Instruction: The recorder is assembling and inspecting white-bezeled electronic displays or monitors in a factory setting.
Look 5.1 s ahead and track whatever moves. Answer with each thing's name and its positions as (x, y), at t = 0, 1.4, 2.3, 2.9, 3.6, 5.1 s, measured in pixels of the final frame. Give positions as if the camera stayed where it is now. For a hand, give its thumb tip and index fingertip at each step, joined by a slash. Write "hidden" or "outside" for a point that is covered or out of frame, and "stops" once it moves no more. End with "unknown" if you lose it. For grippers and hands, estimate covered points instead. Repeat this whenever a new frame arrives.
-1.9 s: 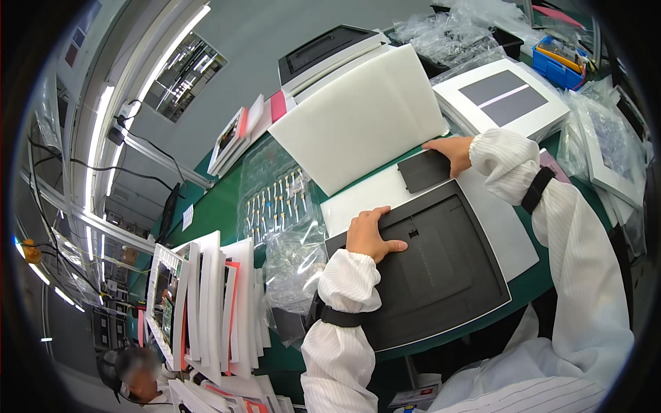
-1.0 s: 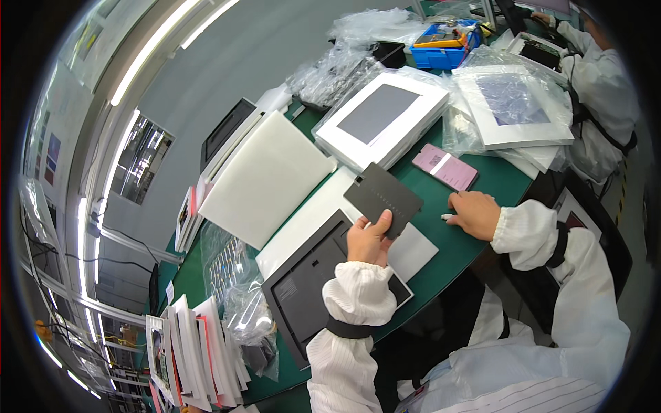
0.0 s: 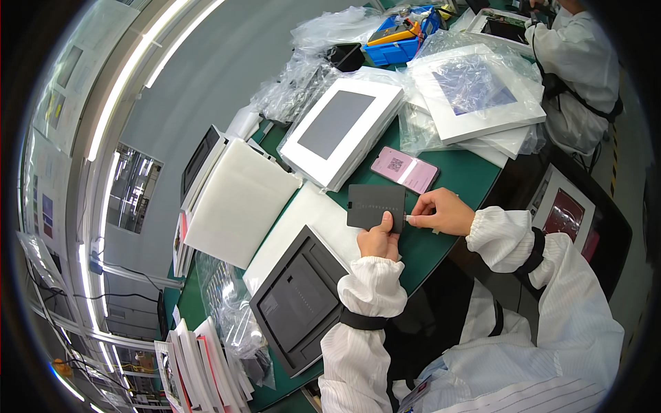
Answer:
white-bezeled display: (303, 299) (303, 299) (249, 261) (251, 255) (321, 285) (321, 285)
white charging cable: (410, 219) (442, 218) stops
left hand: (385, 213)/(384, 209) (283, 359)/(272, 352) (232, 311)/(227, 306) (217, 307)/(225, 303) (274, 330)/(277, 333) (191, 400)/(186, 389)
right hand: (412, 222)/(419, 221) (397, 284)/(386, 273) (273, 203)/(266, 196) (273, 187)/(280, 185) (316, 244)/(313, 234) (256, 318)/(259, 291)

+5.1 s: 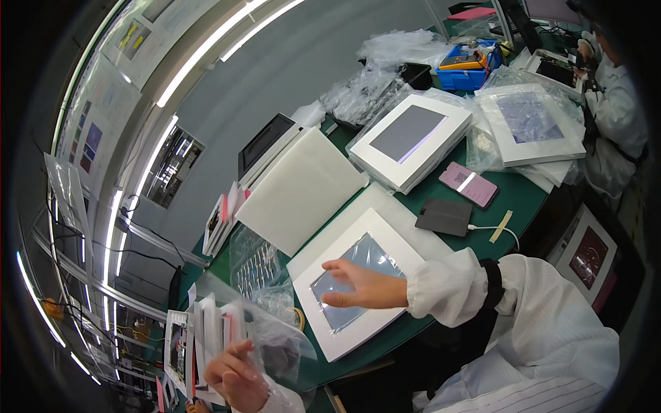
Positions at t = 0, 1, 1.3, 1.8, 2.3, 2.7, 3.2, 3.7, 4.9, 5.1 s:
white-bezeled display: (356, 281) (356, 281) (356, 281) (356, 281) (356, 281) (356, 281) (362, 284) (362, 280) (296, 201) (303, 196)
clear protective film: (253, 320) (399, 111) (409, 122) (408, 133) stops
left hand: (225, 373)/(221, 361) (368, 131)/(356, 133) (381, 141)/(376, 145) (384, 159)/(366, 156) (386, 162)/(366, 151) (316, 200)/(303, 194) (308, 322)/(311, 328) (323, 323)/(326, 322) (273, 254)/(262, 242) (282, 245)/(271, 235)
right hand: (323, 294)/(325, 271) (424, 83)/(423, 83) (429, 96)/(430, 95) (427, 110)/(427, 106) (426, 115)/(423, 104) (421, 119)/(417, 106) (418, 248)/(417, 243) (411, 239)/(419, 238) (354, 175)/(346, 160) (357, 171)/(350, 158)

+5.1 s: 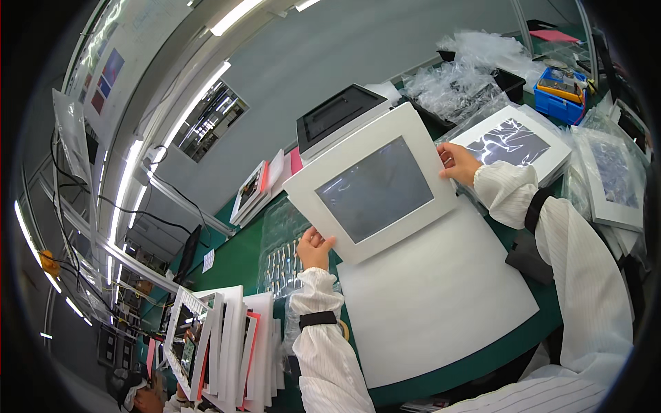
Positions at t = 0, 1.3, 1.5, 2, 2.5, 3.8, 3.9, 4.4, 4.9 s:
white-bezeled display: (507, 146) (507, 151) (506, 149) (506, 133) (521, 131) (436, 322) stops
clear protective film: (507, 146) (507, 151) (507, 148) (507, 133) (520, 131) hidden hidden hidden hidden
left hand: (333, 240)/(320, 225) (480, 196)/(471, 206) (484, 193)/(473, 200) (495, 192)/(480, 186) (471, 224)/(453, 201) (387, 279)/(384, 266) (399, 272)/(394, 261) (410, 270)/(404, 260) (413, 270)/(406, 260)
right hand: (441, 175)/(436, 158) (550, 145)/(554, 144) (546, 142)/(552, 142) (550, 132)/(556, 138) (557, 124)/(551, 124) (442, 276)/(434, 269) (433, 279)/(424, 273) stops

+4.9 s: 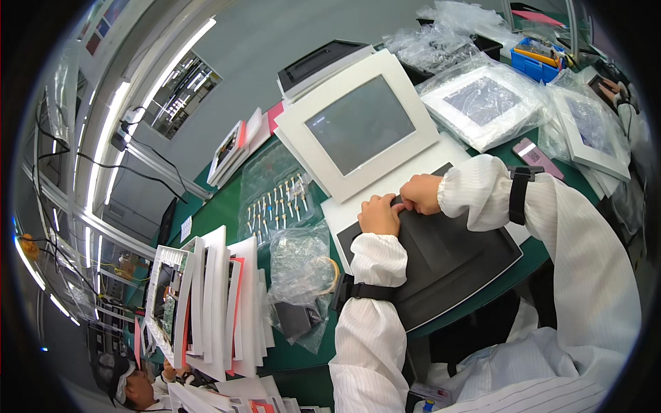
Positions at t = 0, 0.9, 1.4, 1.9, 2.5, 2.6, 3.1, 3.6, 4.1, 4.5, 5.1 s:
left hand: (399, 205)/(391, 196) (398, 205)/(389, 196) (401, 205)/(391, 196) (398, 205)/(389, 196) (389, 210)/(383, 201) (384, 211)/(379, 202) (388, 210)/(383, 200) (395, 208)/(386, 198) (397, 207)/(387, 198) (386, 277)/(378, 268) (396, 337)/(389, 325)
right hand: (421, 206)/(412, 205) (425, 212)/(422, 209) (423, 211)/(424, 206) (419, 213)/(419, 208) (404, 216)/(397, 203) (401, 215)/(396, 206) (405, 215)/(399, 205) (418, 217)/(416, 209) (418, 211)/(417, 207) (495, 276)/(494, 259) (502, 279)/(503, 266)

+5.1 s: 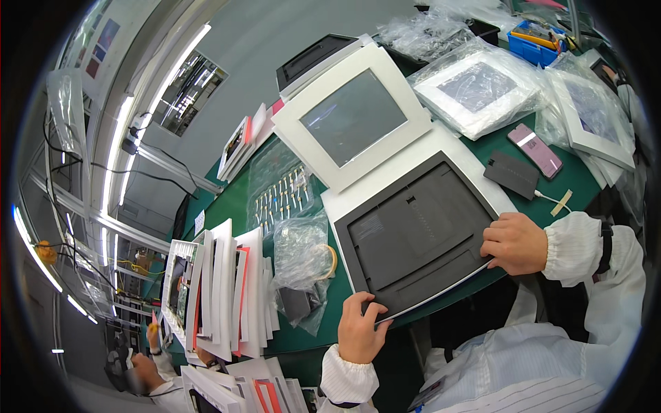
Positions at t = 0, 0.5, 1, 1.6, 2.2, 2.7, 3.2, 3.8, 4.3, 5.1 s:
black display back cover: (418, 235) (426, 231) (422, 233) (420, 233) (361, 237) (311, 265) (356, 131) (320, 195) (269, 273) (280, 275)
left hand: (389, 321)/(381, 309) (375, 282)/(355, 271) (373, 282)/(352, 274) (393, 311)/(367, 287) (326, 309)/(318, 299) (329, 309)/(320, 301) (328, 322)/(319, 313) (348, 330)/(341, 320) (348, 320)/(347, 326) (357, 318)/(354, 317)
right hand: (494, 269)/(495, 256) (484, 205)/(488, 193) (483, 200)/(485, 189) (477, 197)/(484, 189) (347, 290)/(354, 270) (298, 312)/(302, 297) (313, 316)/(318, 302) (378, 251)/(359, 238) (400, 296)/(397, 290) (392, 314)/(400, 301)

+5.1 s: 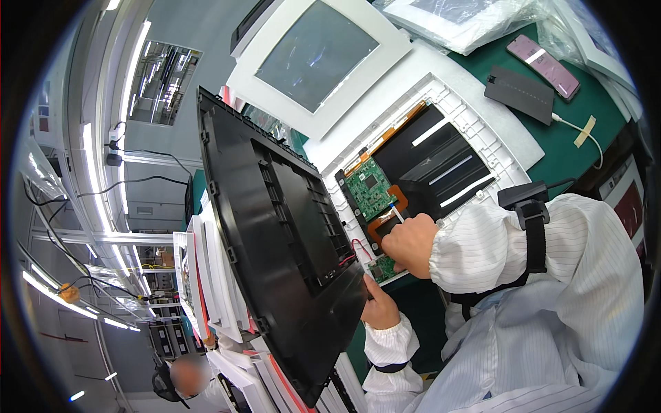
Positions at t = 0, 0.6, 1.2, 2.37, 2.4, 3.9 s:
black display back cover: (284, 237) (376, 178) (426, 172) (435, 170) stops
flat dark gray battery pack: hidden hidden (430, 159) (434, 157) (437, 157) (429, 65)
left hand: (366, 274)/(365, 272) (376, 271)/(366, 258) (395, 268)/(370, 257) (392, 127)/(381, 120) (392, 127)/(382, 119) (446, 214)/(425, 185)
right hand: (402, 267)/(409, 252) (423, 77)/(413, 95) (474, 112)/(473, 100) (420, 133)/(402, 125) (420, 133)/(402, 124) (438, 44)/(441, 45)

